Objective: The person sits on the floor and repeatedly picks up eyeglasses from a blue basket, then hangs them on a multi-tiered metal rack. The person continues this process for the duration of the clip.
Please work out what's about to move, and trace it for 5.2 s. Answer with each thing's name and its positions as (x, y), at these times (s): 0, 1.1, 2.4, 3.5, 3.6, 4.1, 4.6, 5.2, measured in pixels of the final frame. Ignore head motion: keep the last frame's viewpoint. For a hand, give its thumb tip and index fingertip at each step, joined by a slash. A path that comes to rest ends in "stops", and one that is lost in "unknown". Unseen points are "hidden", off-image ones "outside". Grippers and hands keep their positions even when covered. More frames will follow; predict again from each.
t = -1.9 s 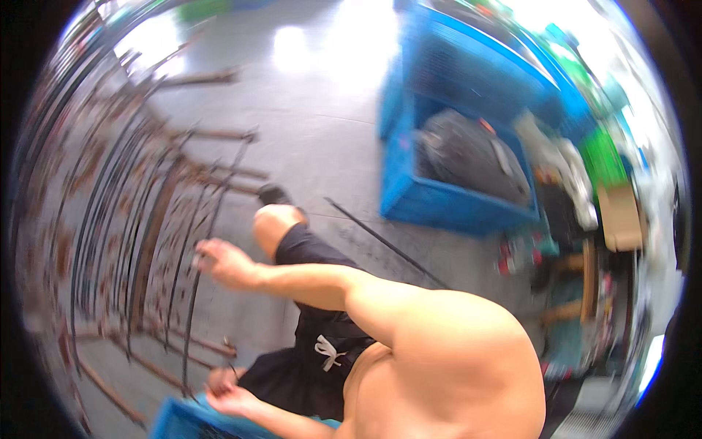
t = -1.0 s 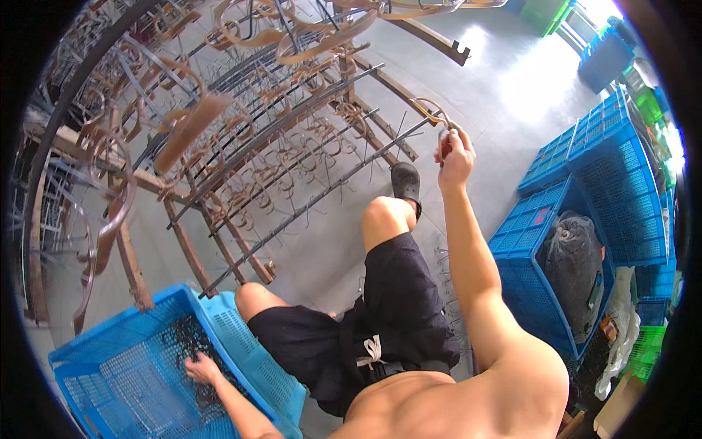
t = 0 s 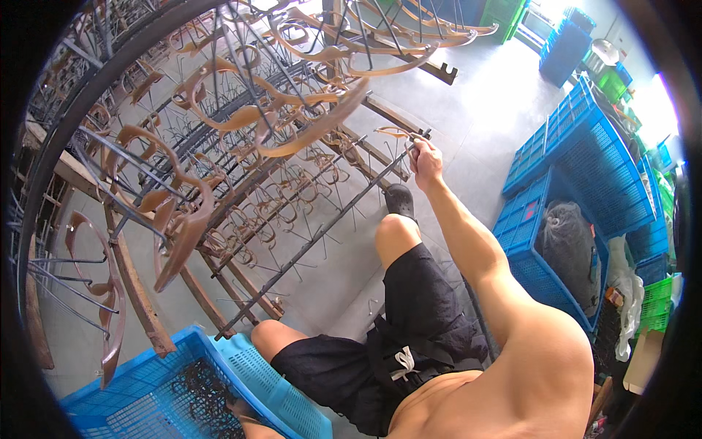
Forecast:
brown eyeglass frame: hidden (194, 412) (373, 165) (358, 180) (361, 180) (367, 174) stops
brown eyeglass frame: hidden hidden (341, 307) (348, 306) (346, 306) (355, 305) (400, 180) (397, 193)
left hand: (240, 395)/(236, 398) (206, 415)/(204, 411) (327, 326)/(344, 332) (335, 321)/(347, 330) (334, 321)/(346, 330) (340, 319)/(350, 330) (363, 233)/(373, 231) (342, 175)/(347, 176)
right hand: (417, 141)/(410, 138) (405, 139)/(400, 140) (393, 162)/(384, 167) (366, 172)/(360, 170) (368, 171)/(363, 168) (376, 179)/(381, 170) (423, 175)/(416, 181) (423, 192)/(413, 191)

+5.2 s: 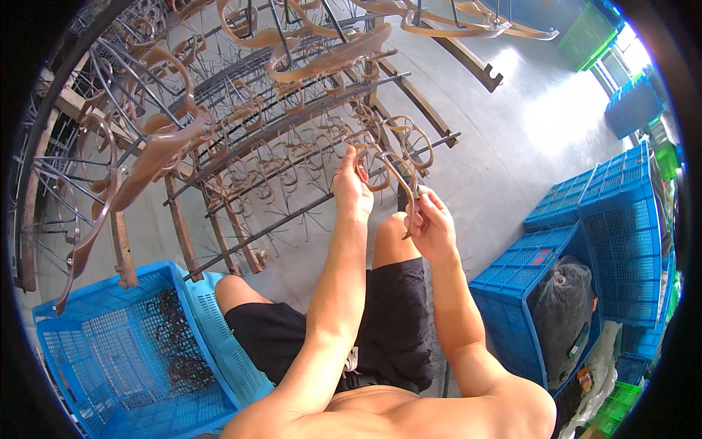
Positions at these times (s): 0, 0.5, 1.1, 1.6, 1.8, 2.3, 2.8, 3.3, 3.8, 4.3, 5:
brown eyeglass frame: (397, 187) (404, 202) (327, 271) (333, 169) (334, 169) (331, 169) (331, 169) (329, 172) (341, 170) (335, 171) (315, 180)
left hand: (348, 149)/(354, 151) (347, 157)/(350, 158) (306, 282)/(311, 274) (170, 312)/(169, 312) (204, 340)/(194, 344) (207, 337)/(202, 340) (206, 344)/(205, 348) (188, 340)/(191, 338) (195, 341)/(193, 337) (195, 339)/(194, 338) (181, 337)/(176, 335)
right hand: (427, 195)/(416, 190) (428, 210)/(420, 203) (332, 256)/(353, 220) (346, 167)/(342, 164) (349, 163)/(343, 166) (346, 157)/(340, 160) (351, 156)/(345, 162) (352, 161)/(346, 171) (365, 171)/(359, 175) (357, 172)/(352, 176) (330, 174)/(325, 172)

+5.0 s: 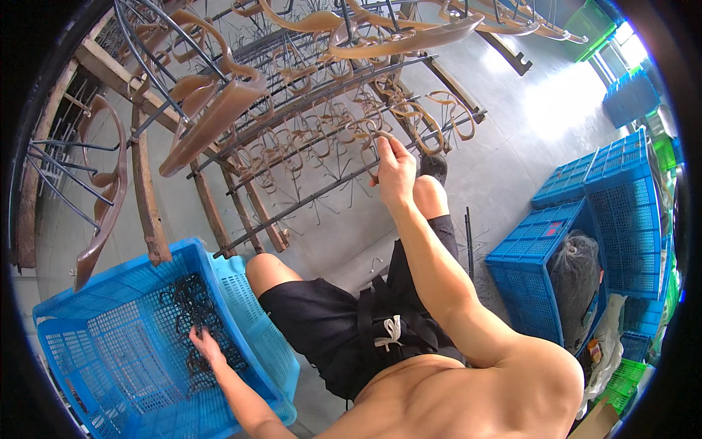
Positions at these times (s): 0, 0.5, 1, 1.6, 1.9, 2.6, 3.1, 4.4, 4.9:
brown eyeglass frame: (367, 145) (378, 140) stops
brown eyeglass frame: hidden (193, 319) (337, 290) (342, 156) (338, 155) (341, 160) (333, 166) stops
brown eyeglass frame: hidden (209, 337) (327, 327) (261, 299) (269, 291) (271, 292) (279, 287) (347, 243) (387, 215)
left hand: (201, 327)/(194, 325) (182, 330)/(187, 314) (311, 284)/(327, 287) (243, 298)/(250, 293) (255, 289)/(258, 282) (261, 292)/(264, 287) (269, 285)/(272, 283) (345, 217)/(343, 222) (390, 184)/(368, 153)
right hand: (382, 139)/(375, 138) (393, 139)/(388, 138) (339, 291)/(335, 274) (357, 157)/(350, 155) (356, 147)/(349, 159) (356, 153)/(354, 156) (347, 159)/(340, 157) (351, 169)/(349, 155) (393, 151)/(393, 147)

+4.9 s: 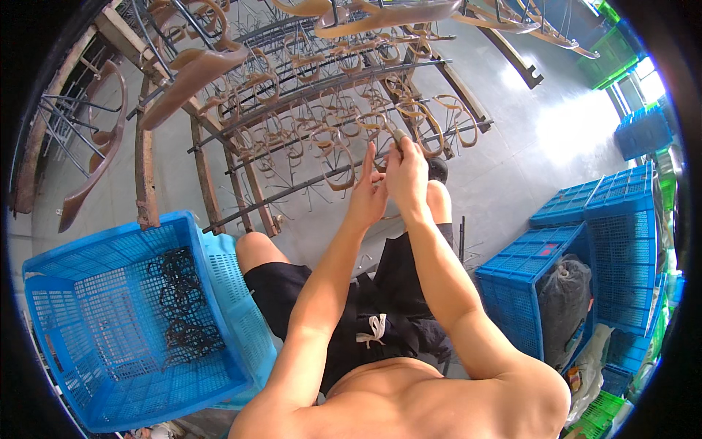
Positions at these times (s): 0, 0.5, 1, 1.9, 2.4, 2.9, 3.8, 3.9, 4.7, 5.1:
brown eyeglass frame: (378, 211) (377, 242) (273, 261) (289, 173) (281, 174) (284, 174) (256, 190) stops
brown eyeglass frame: hidden hidden hidden hidden hidden (172, 319) (261, 215) (252, 205) (240, 191) (244, 192)
left hand: (386, 181)/(368, 148) (372, 213)/(379, 216) (266, 261)/(270, 252) (220, 314)/(215, 317) (209, 330)/(201, 326) (177, 313)/(175, 317) (226, 234)/(197, 218) (221, 226)/(195, 212) (230, 203)/(241, 206) (238, 202)/(247, 208)
right hand: (393, 148)/(393, 144) (401, 149)/(400, 145) (308, 266)/(303, 246) (312, 158)/(304, 170) (293, 167)/(295, 159) (295, 164)/(297, 156) (258, 205)/(255, 206) (256, 200)/(253, 198) (246, 193)/(249, 182) (256, 195)/(260, 182)

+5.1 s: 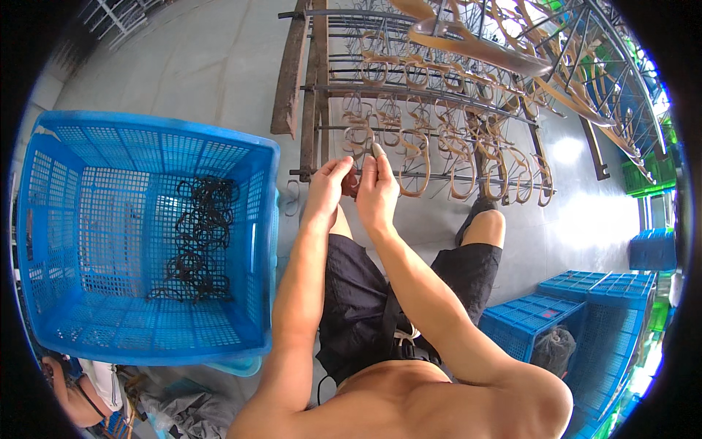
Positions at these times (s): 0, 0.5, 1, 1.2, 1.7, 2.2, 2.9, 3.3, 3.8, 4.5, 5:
brown eyeglass frame: (356, 154) (374, 168) hidden hidden hidden hidden hidden hidden hidden hidden hidden
brown eyeglass frame: hidden hidden hidden hidden (225, 230) (229, 241) (356, 212) (540, 232) (538, 176) (536, 177) (529, 180)
brown eyeglass frame: hidden hidden hidden hidden hidden (203, 266) (245, 260) (402, 256) (458, 251) (459, 243) (464, 235)
brown eyeglass frame: hidden hidden hidden hidden (195, 193) (168, 256) (247, 254) (405, 255) (453, 268) (456, 255) (463, 256)
dark metal rod with wire prongs: (430, 177) (444, 175) (434, 173) stops
left hand: (348, 160)/(353, 169) (357, 148)/(359, 160) (218, 214)/(209, 222) (214, 215)/(210, 223) (199, 242)/(209, 247) (224, 268)/(219, 259) (251, 281)/(236, 270) (381, 275)/(382, 257) (441, 266)/(433, 257) (442, 259)/(439, 247) (450, 252)/(447, 248)
right hand: (369, 161)/(372, 152) (382, 179)/(376, 180) (375, 251)/(381, 241) (363, 249)/(365, 238) (246, 261)/(246, 233) (233, 233)/(237, 245) (372, 195)/(363, 210) (548, 225)/(542, 219) (551, 181)/(547, 180) (549, 183)/(545, 179) (543, 184)/(539, 177)

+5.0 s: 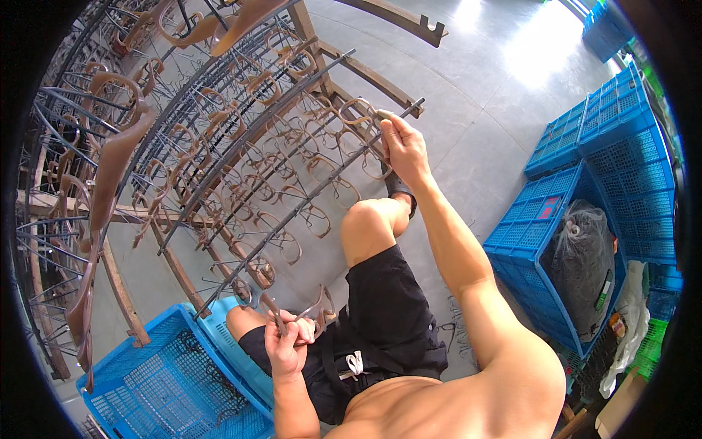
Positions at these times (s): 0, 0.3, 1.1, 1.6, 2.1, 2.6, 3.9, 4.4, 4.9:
brown eyeglass frame: (367, 134) (375, 131) (380, 122) stops
brown eyeglass frame: (276, 315) (252, 308) (323, 306) (347, 142) (334, 155) (340, 146) (350, 150) stops
brown eyeglass frame: (318, 309) (311, 301) (254, 278) (320, 287) (294, 292) (270, 287) (321, 272) (306, 182) (298, 186)
left hand: (292, 324)/(291, 319) (274, 320)/(275, 314) (273, 294)/(278, 291) (327, 298)/(326, 292) (305, 302)/(307, 308) (285, 308)/(292, 309) (260, 298)/(254, 284) (212, 354)/(214, 354) (235, 363)/(237, 365)
right hand: (384, 123)/(377, 118) (392, 116)/(385, 114) (345, 290)/(331, 271) (366, 143)/(358, 140) (349, 151)/(341, 145) (358, 142)/(349, 139) (320, 255)/(313, 248) (326, 174)/(319, 169) (318, 178)/(311, 173)

